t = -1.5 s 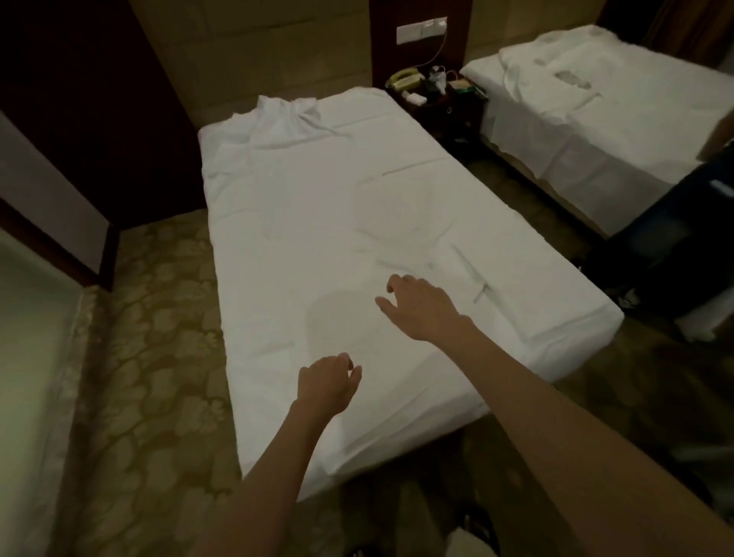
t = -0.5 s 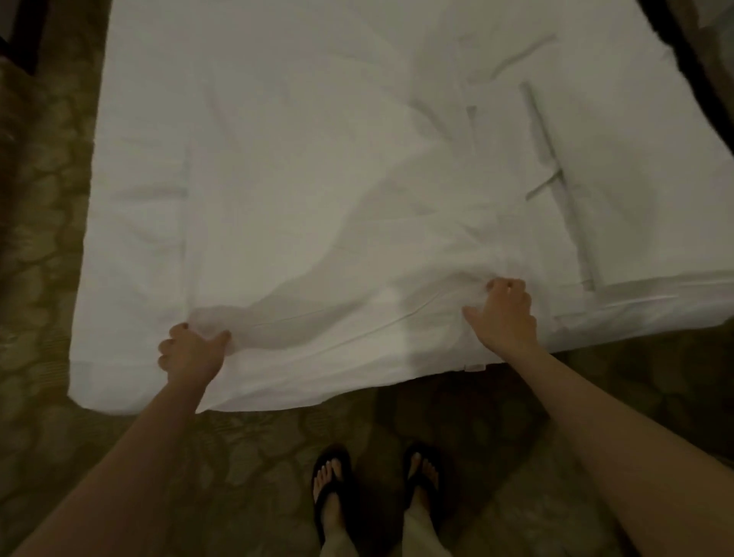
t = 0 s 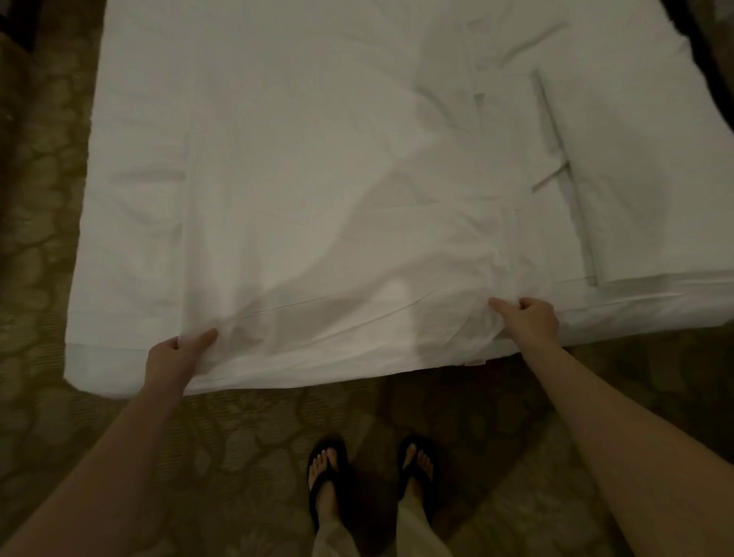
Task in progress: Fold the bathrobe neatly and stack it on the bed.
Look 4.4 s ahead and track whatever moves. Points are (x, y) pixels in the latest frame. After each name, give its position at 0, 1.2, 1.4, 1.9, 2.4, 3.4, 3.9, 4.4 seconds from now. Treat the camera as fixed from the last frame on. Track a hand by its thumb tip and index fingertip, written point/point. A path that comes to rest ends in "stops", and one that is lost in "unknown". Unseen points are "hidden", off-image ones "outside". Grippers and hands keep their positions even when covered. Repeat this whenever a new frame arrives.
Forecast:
white bathrobe: (344, 189) (349, 183) (331, 65) stops
left hand: (217, 334)/(200, 346) (204, 397)/(174, 383) (234, 357)/(199, 332) (283, 308)/(268, 261) unknown
right hand: (490, 295)/(511, 304) (507, 337)/(530, 324) (495, 320)/(520, 299) (363, 227)/(373, 182) outside unknown

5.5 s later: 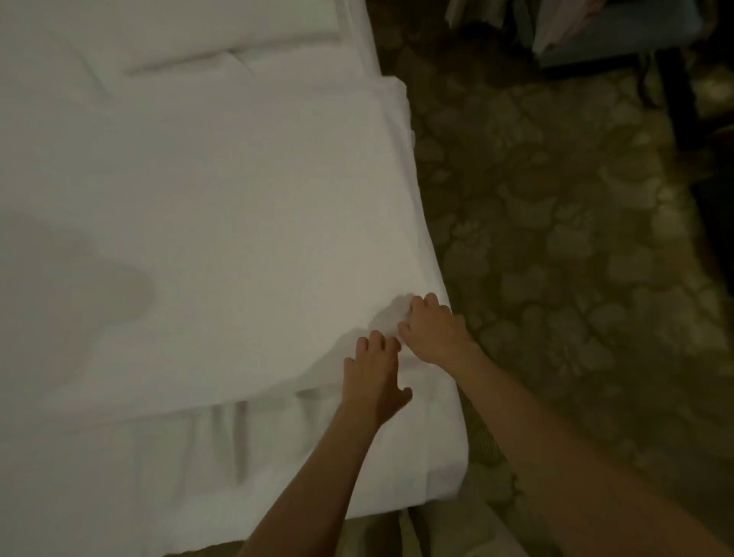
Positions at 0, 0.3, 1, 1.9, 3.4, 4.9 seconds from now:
white bathrobe: (206, 253) (259, 239) (227, 243) (124, 272) (133, 265) (127, 273)
left hand: (412, 381)/(395, 341) (431, 393)/(407, 350) (403, 355)/(399, 344) (141, 319)/(163, 325) (105, 330)/(116, 334) (119, 411)/(128, 404)
right hand: (398, 317)/(411, 301) (425, 310)/(444, 300) (399, 264)/(404, 251) (144, 330)/(145, 301) (230, 233)/(256, 214) (260, 382)/(256, 401)

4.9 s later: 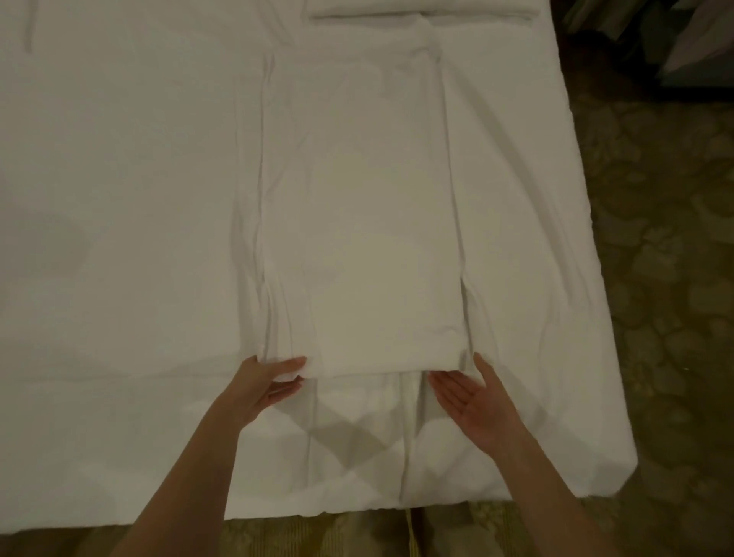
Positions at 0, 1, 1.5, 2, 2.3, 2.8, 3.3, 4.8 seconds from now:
white bathrobe: (321, 224) (317, 228) (321, 216) (341, 193) (341, 183) (341, 176) (333, 210) (319, 229)
left hand: (307, 361)/(300, 356) (274, 319)/(272, 327) (285, 238)/(276, 247) (293, 116)/(281, 124) (296, 92)/(286, 100) (298, 111)/(290, 145) (280, 254)/(280, 268) (307, 310)/(278, 295)
right hand: (462, 352)/(438, 371) (454, 371)/(446, 374) (434, 219)/(437, 242) (415, 90)/(427, 101) (417, 45)/(424, 56) (416, 81)/(421, 87) (430, 186)/(430, 194) (430, 231)/(426, 222)

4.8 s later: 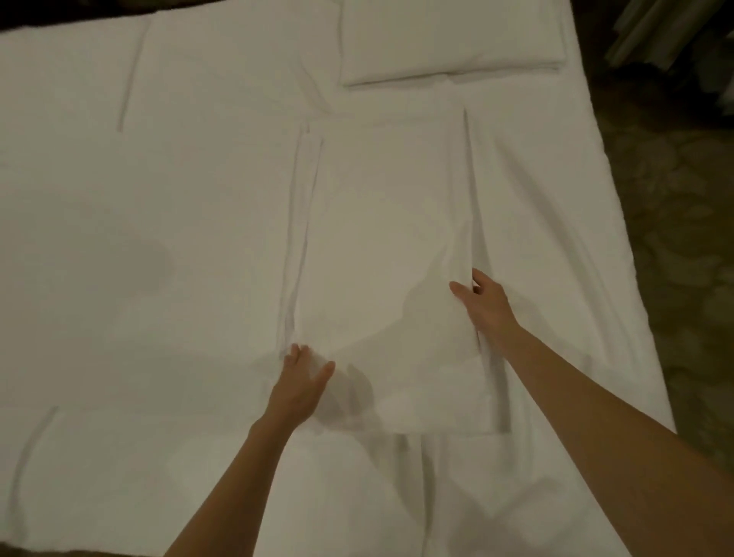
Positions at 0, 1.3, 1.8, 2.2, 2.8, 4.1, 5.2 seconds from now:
white bathrobe: (344, 281) (180, 277) (183, 276) (183, 273) (203, 257) (195, 259) (176, 274)
left hand: (330, 359)/(305, 342) (146, 331)/(156, 331) (125, 339)/(134, 340) (133, 324)/(141, 330) (178, 178)/(183, 192) (146, 326)/(151, 332) (135, 390)/(140, 384)
right hand: (451, 285)/(448, 274) (234, 292)/(245, 281) (268, 310)/(283, 310) (267, 297)/(283, 298) (267, 169)/(284, 181) (268, 294)/(271, 298) (234, 420)/(245, 435)

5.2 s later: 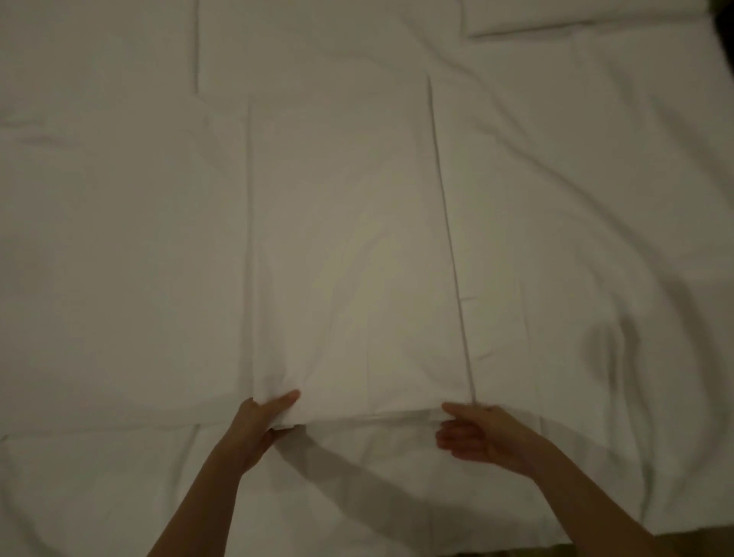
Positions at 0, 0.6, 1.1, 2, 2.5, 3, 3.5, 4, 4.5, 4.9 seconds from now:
white bathrobe: (321, 258) (324, 255) (329, 257) (325, 253) (333, 233) (331, 221) (332, 250) (320, 261) (313, 270) (203, 272)
left hand: (298, 393)/(294, 386) (365, 388)/(372, 381) (343, 395)/(345, 391) (278, 298)/(275, 300) (285, 155)/(280, 164) (281, 157)/(279, 165) (277, 304)/(282, 304) (249, 334)/(252, 326) (267, 296)/(280, 300) (185, 280)/(220, 290)
right hand: (439, 413)/(439, 426) (430, 395)/(418, 396) (483, 368)/(446, 369) (431, 269)/(437, 275) (410, 138)/(418, 147) (404, 116)/(413, 129) (427, 258)/(431, 266) (436, 266)/(440, 268) (395, 247)/(393, 228) (252, 237)/(249, 213)

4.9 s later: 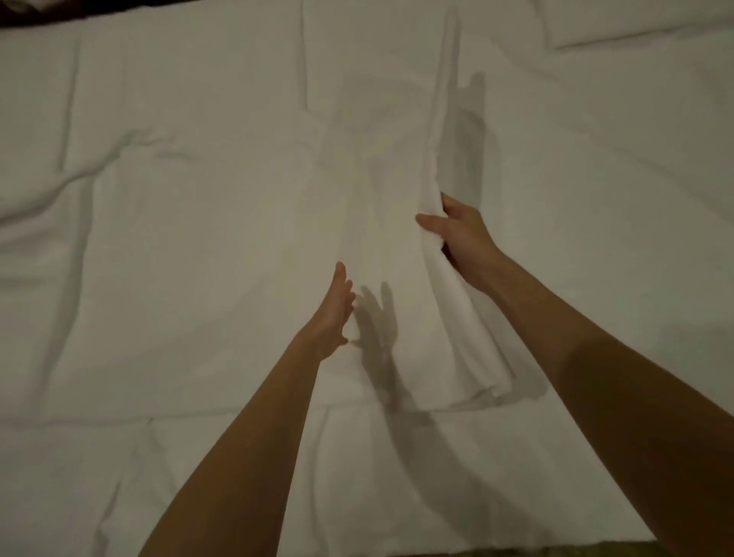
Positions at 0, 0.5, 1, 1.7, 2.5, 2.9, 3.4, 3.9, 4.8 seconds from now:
white bathrobe: (367, 253) (243, 267) (265, 258) (260, 261) (273, 241) (273, 247) (258, 254) (256, 268) (246, 271)
left hand: (339, 264)/(349, 279) (210, 245)/(242, 251) (232, 258)/(235, 263) (218, 232)/(215, 240) (223, 160)/(220, 165) (230, 154)/(226, 162) (221, 322)/(223, 330) (216, 372)/(223, 374) (201, 312)/(202, 319)
right hand: (417, 219)/(411, 199) (232, 258)/(237, 222) (336, 254)/(346, 247) (343, 219)/(351, 226) (345, 119)/(348, 117) (327, 110)/(342, 123) (348, 280)/(356, 288) (345, 388)/(352, 382) (346, 307)/(351, 308)

